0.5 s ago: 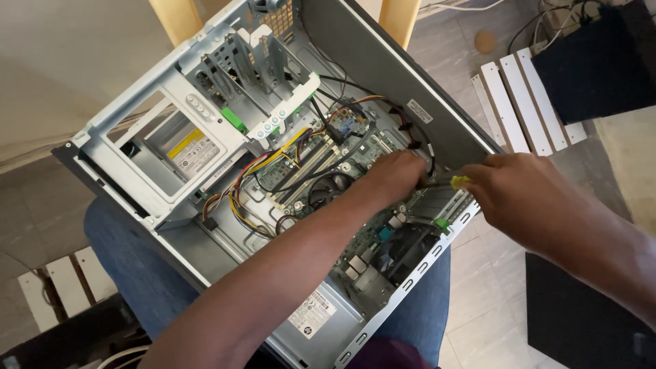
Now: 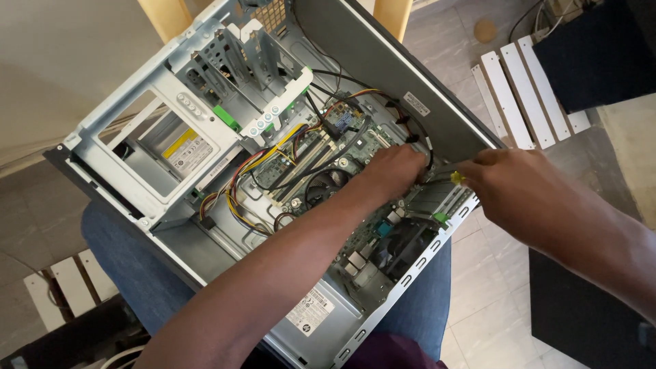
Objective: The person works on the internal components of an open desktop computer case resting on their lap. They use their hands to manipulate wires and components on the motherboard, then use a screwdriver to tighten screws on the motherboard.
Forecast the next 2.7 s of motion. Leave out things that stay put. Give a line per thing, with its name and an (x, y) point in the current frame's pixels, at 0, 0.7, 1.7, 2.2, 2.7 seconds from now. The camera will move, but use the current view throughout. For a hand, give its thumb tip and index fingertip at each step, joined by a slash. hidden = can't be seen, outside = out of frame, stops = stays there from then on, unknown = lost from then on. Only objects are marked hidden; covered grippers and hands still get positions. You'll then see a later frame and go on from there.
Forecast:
yellow-handled screwdriver: (457, 178) (452, 185) (457, 175) (439, 120) (416, 84)
left hand: (397, 177)/(414, 175) (401, 178)/(412, 182) (416, 176)/(428, 174) (379, 177)/(380, 176) (374, 169)/(375, 151)
right hand: (471, 189)/(459, 179) (485, 201)/(451, 180) (471, 180)/(458, 178) (459, 132)/(440, 117) (430, 88)/(409, 76)

